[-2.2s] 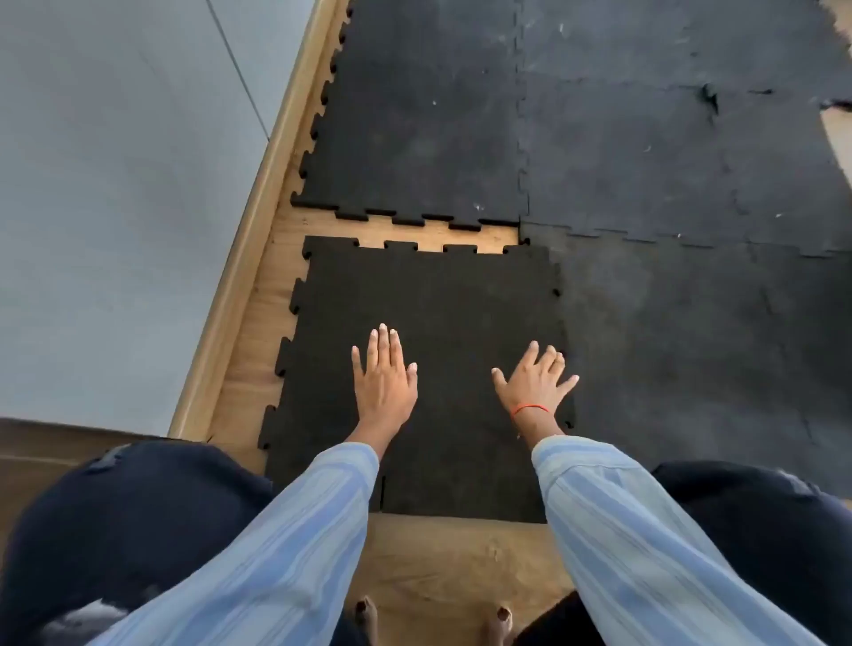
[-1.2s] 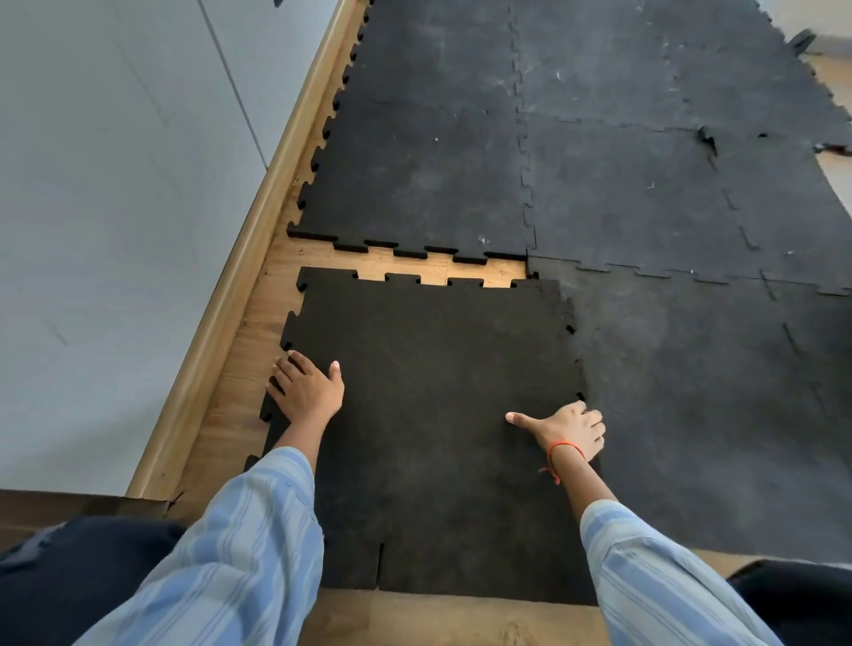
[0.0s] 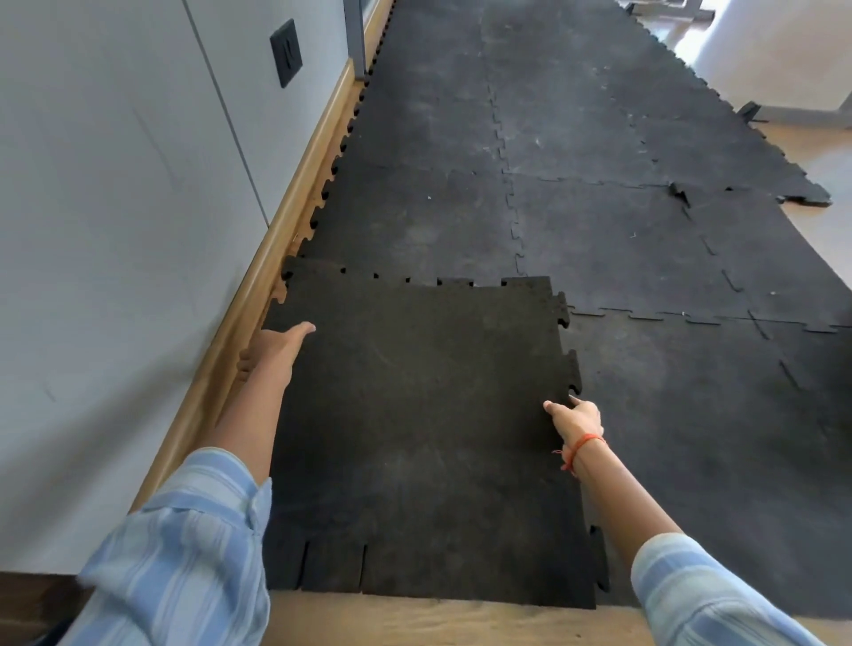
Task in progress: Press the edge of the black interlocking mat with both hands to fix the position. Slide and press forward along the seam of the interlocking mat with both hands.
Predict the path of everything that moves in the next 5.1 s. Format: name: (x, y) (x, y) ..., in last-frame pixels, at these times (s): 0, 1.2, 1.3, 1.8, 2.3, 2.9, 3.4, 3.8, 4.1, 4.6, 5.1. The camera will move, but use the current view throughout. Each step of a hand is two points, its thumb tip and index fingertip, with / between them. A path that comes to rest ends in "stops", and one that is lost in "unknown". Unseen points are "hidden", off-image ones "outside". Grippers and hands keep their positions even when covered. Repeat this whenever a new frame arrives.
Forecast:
black interlocking rubber mat tile: (419, 413) (402, 424) (403, 422) (392, 409) stops
left hand: (314, 325)/(263, 337) (394, 421)/(337, 371) (397, 422)/(339, 371) (419, 426)/(379, 368) (455, 434)/(408, 374) (456, 433)/(411, 374) (457, 431)/(411, 373) (456, 430)/(410, 374) (457, 427)/(412, 372) (452, 428)/(414, 381) (450, 429)/(414, 386)
right hand: (542, 401)/(564, 398) (523, 423)/(539, 415) (535, 418)/(546, 407) (501, 425)/(543, 395) (507, 432)/(541, 398) (513, 428)/(542, 398) (505, 420)/(541, 388) (504, 404)/(538, 377) (505, 405)/(539, 377) (515, 438)/(546, 412) (515, 472)/(543, 444)

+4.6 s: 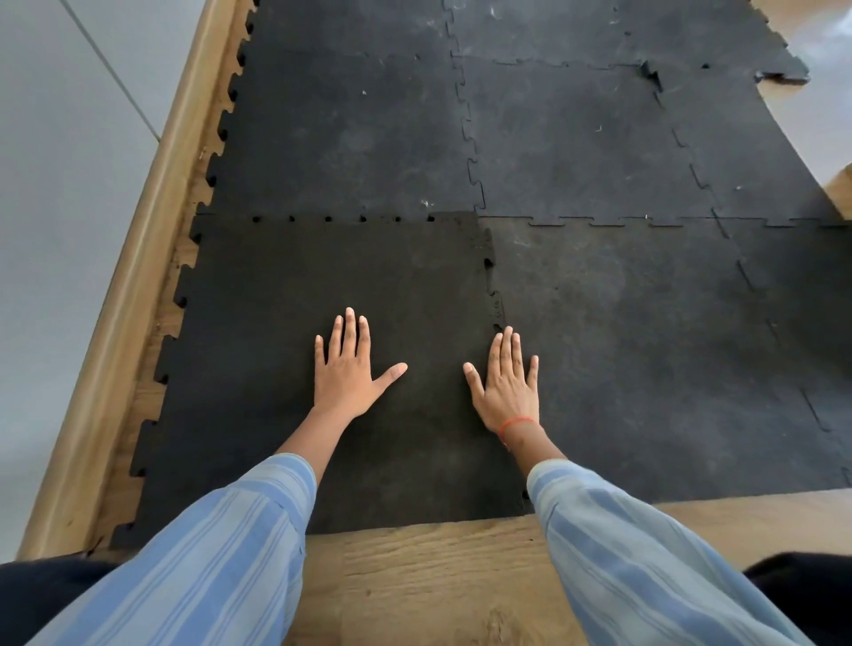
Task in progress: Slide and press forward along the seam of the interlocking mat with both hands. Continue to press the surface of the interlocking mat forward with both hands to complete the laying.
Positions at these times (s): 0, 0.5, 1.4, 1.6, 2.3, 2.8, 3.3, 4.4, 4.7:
left hand: (402, 363)/(358, 316) (400, 365)/(359, 322) (391, 337)/(370, 309) (385, 336)/(370, 306) (386, 286)/(362, 259) (384, 269)/(360, 244) (370, 265)/(346, 237) (287, 235)/(235, 220) (284, 235)/(234, 220)
right hand: (470, 367)/(502, 337) (469, 401)/(498, 370) (451, 321)/(469, 306) (445, 296)/(483, 277) (441, 272)/(470, 246) (432, 253)/(457, 224) (390, 248)/(393, 219) (402, 236)/(443, 213) (419, 240)/(444, 212)

